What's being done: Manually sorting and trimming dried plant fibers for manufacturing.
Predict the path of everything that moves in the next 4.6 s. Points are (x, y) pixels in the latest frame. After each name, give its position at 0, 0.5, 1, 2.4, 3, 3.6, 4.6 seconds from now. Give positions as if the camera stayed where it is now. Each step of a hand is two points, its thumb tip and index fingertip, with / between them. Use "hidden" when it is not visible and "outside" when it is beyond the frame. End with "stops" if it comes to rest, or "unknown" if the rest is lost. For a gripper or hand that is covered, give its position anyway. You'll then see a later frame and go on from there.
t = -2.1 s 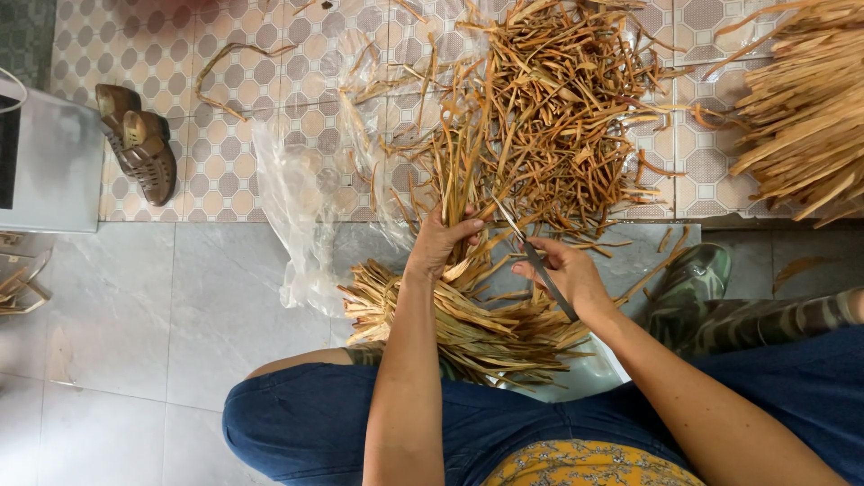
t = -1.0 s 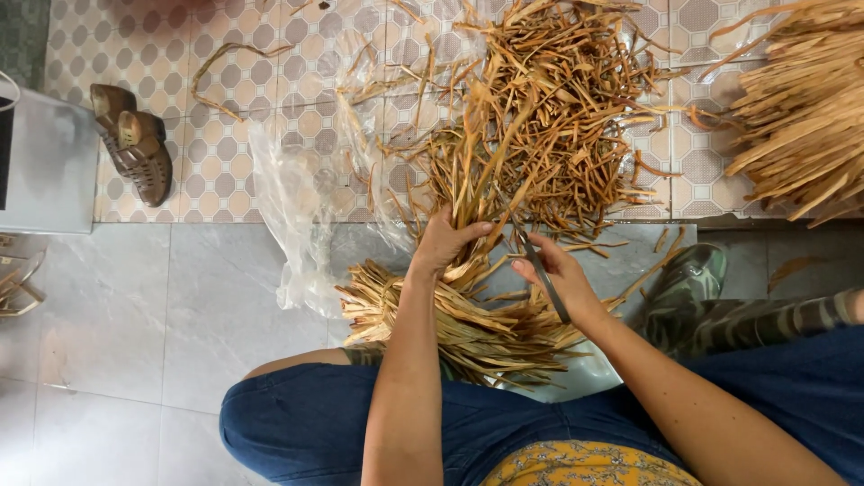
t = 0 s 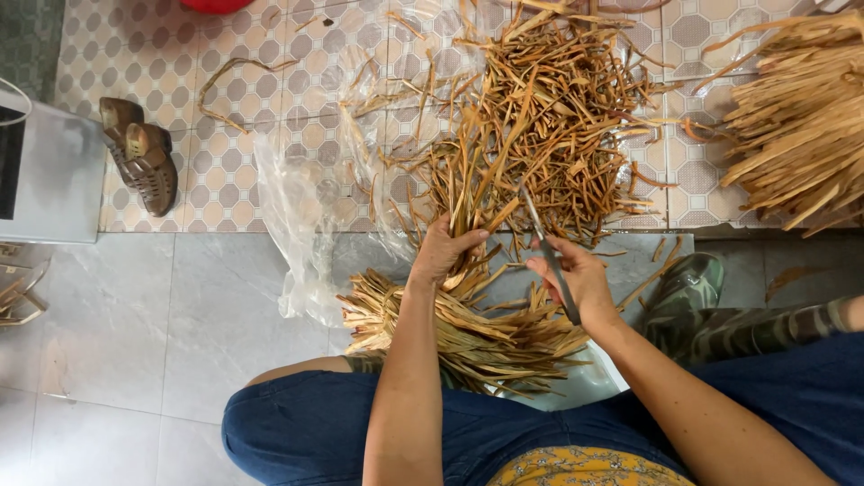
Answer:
black-handled scissors: (545, 248) (566, 228) (593, 216) (534, 248) (532, 250) (532, 256) (532, 259)
left hand: (486, 232)/(478, 216) (476, 218)/(490, 221) (482, 224)/(490, 227) (470, 218)/(469, 214) (467, 217)/(475, 211) (472, 221)/(473, 216) (480, 241)/(479, 234)
right hand: (529, 263)/(533, 246) (550, 239)/(554, 225) (571, 227)/(576, 211) (524, 279)/(538, 246) (522, 284)/(537, 255) stops

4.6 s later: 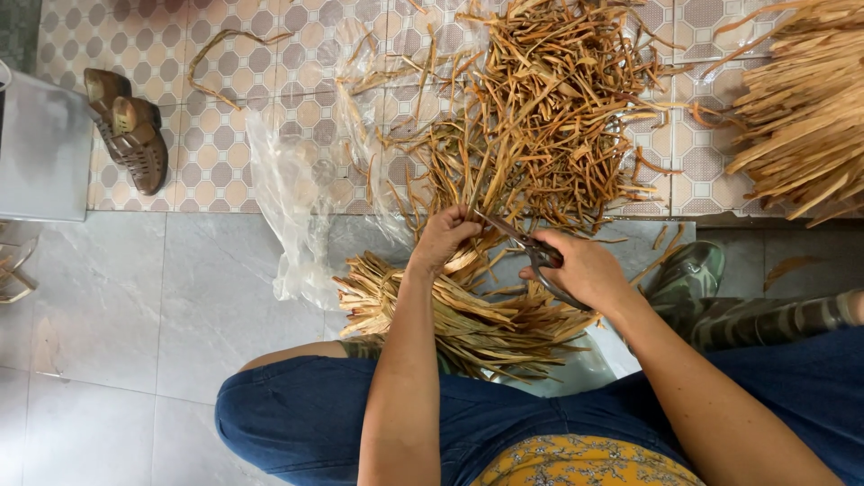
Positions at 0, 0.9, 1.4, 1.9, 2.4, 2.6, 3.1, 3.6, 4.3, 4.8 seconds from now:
black-handled scissors: (532, 247) (546, 239) (561, 242) (563, 233) (573, 232) (585, 215) (608, 199) (559, 239) (587, 217) (496, 332)
left hand: (479, 227)/(479, 221) (500, 240)/(479, 208) (472, 194)/(487, 202) (481, 205)/(486, 219) (472, 201)/(479, 188) (476, 207)/(485, 195) (486, 213)/(495, 203) (504, 213)/(512, 203) (525, 303)/(510, 284) (460, 223)/(422, 218)
right hand: (517, 275)/(535, 245) (532, 257)/(546, 233) (538, 255)/(548, 221) (543, 250)/(549, 221) (554, 251)/(560, 222) (567, 225)/(572, 210) (591, 210)/(589, 200) (541, 262)/(549, 232) (564, 229)/(576, 209) (499, 341)/(511, 339)

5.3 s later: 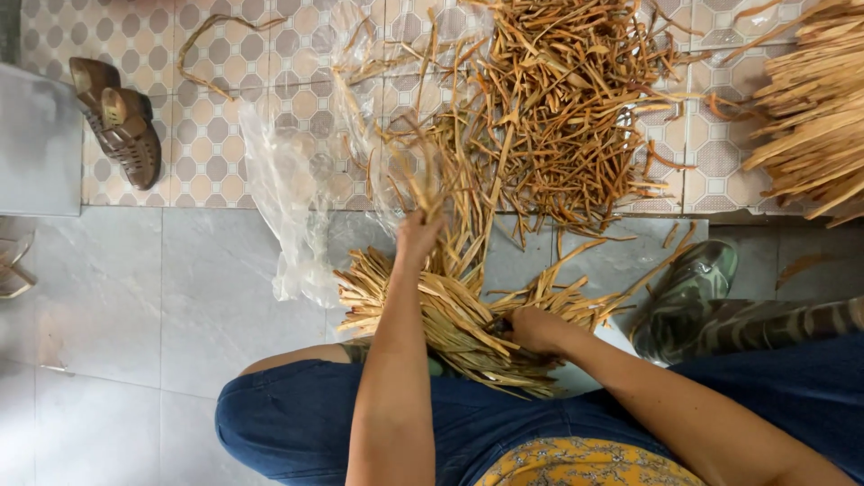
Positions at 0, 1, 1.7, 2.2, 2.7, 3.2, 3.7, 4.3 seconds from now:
black-handled scissors: (502, 325) (525, 246) (522, 247) (520, 249) (519, 257) (537, 248) (517, 254) (522, 250)
left hand: (445, 218)/(436, 224) (454, 208)/(470, 213) (468, 213)/(462, 209) (466, 213)/(463, 208) (463, 213)/(463, 220) (464, 216)/(465, 219) (460, 216)/(462, 214) (461, 214)/(456, 203)
right hand: (504, 336)/(508, 327) (514, 270)/(523, 235) (507, 263)/(521, 236) (507, 268)/(517, 240) (507, 273)/(517, 246) (516, 254)/(524, 236) (503, 269)/(513, 243) (509, 267)/(520, 237)

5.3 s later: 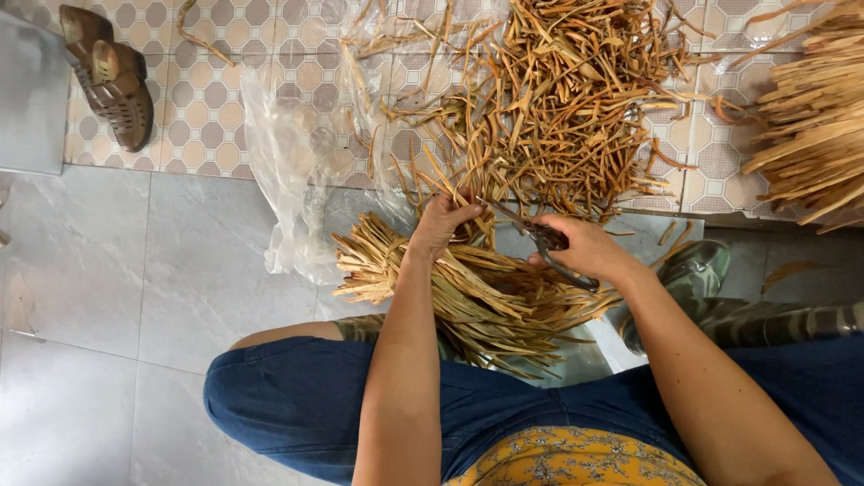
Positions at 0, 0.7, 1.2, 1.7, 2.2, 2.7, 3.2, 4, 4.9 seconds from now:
black-handled scissors: (540, 238) (550, 227) (588, 212) (558, 246) (555, 224) (556, 235) (561, 209) (493, 317) (557, 253)
left hand: (480, 209)/(472, 196) (489, 211)/(479, 200) (513, 231)/(489, 225) (497, 190)/(503, 190) (499, 184)/(514, 210) (513, 198)/(524, 221) (515, 261)/(484, 260) (479, 257)/(464, 244) (489, 202)/(484, 211)
right hand: (528, 263)/(534, 230) (533, 242)/(541, 218) (567, 210)/(570, 203) (539, 257)/(546, 234) (540, 237)/(542, 225) (537, 252)/(553, 222) (539, 220)/(563, 196) (495, 329)/(486, 302) (552, 257)/(546, 255)

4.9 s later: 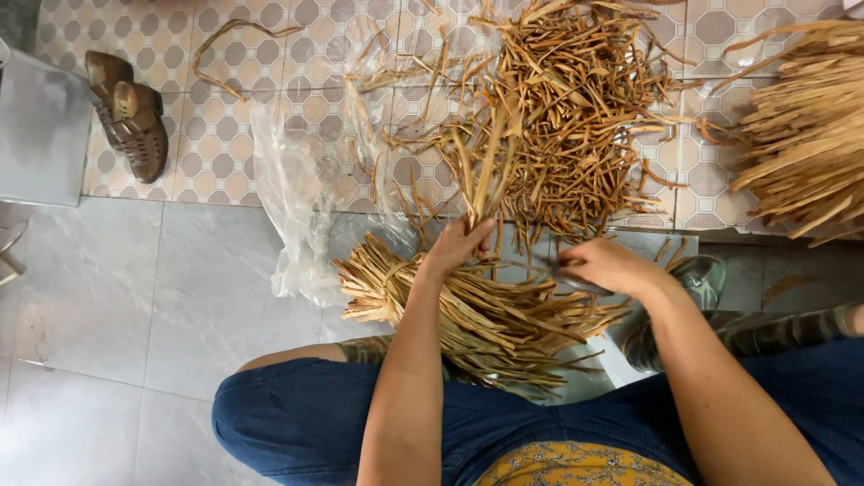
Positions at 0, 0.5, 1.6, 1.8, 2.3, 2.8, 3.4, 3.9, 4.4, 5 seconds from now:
black-handled scissors: (560, 270) (542, 249) (555, 238) (540, 242) (536, 242) (538, 241) (548, 243) (548, 246) (551, 246) (570, 215)
left hand: (493, 221)/(489, 230) (499, 219)/(486, 211) (478, 205)/(490, 213) (475, 206)/(485, 210) (483, 211)/(485, 212) (483, 211)/(486, 218) (493, 222)/(489, 232) (495, 226)/(491, 235) (499, 228)/(502, 225) (497, 236)/(494, 230)
right hand: (556, 274)/(550, 272) (530, 281)/(549, 237) (539, 249)/(551, 228) (525, 264)/(543, 237) (520, 266)/(543, 234) (524, 262)/(544, 232) (536, 260)/(551, 236) (535, 266)/(546, 240) (535, 263)/(546, 244) (551, 232)/(568, 206)

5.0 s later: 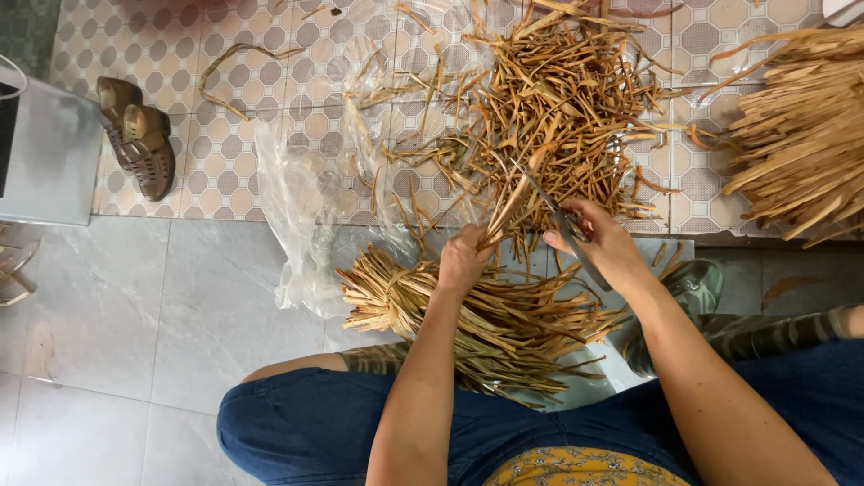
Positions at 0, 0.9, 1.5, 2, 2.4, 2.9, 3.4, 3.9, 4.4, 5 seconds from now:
black-handled scissors: (562, 221) (575, 227) (588, 213) (627, 185) (513, 314) (502, 345) (499, 341) (534, 286) (552, 250) (546, 253)
left hand: (493, 244)/(490, 238) (458, 225)/(461, 228) (464, 236)/(471, 236) (518, 260)/(500, 251) (482, 268)/(479, 252) (455, 278)/(416, 251) (491, 219)/(496, 212) (462, 206)/(471, 192) (480, 217)/(495, 216) (499, 236)/(491, 256)
right hand: (544, 238)/(561, 212) (563, 222)/(562, 221) (575, 208)/(572, 204) (607, 190)/(614, 183) (500, 318)/(506, 306) (508, 358)/(503, 338) (504, 351)/(501, 340) (522, 301)/(529, 283) (536, 265)/(539, 234) (535, 275)/(540, 247)

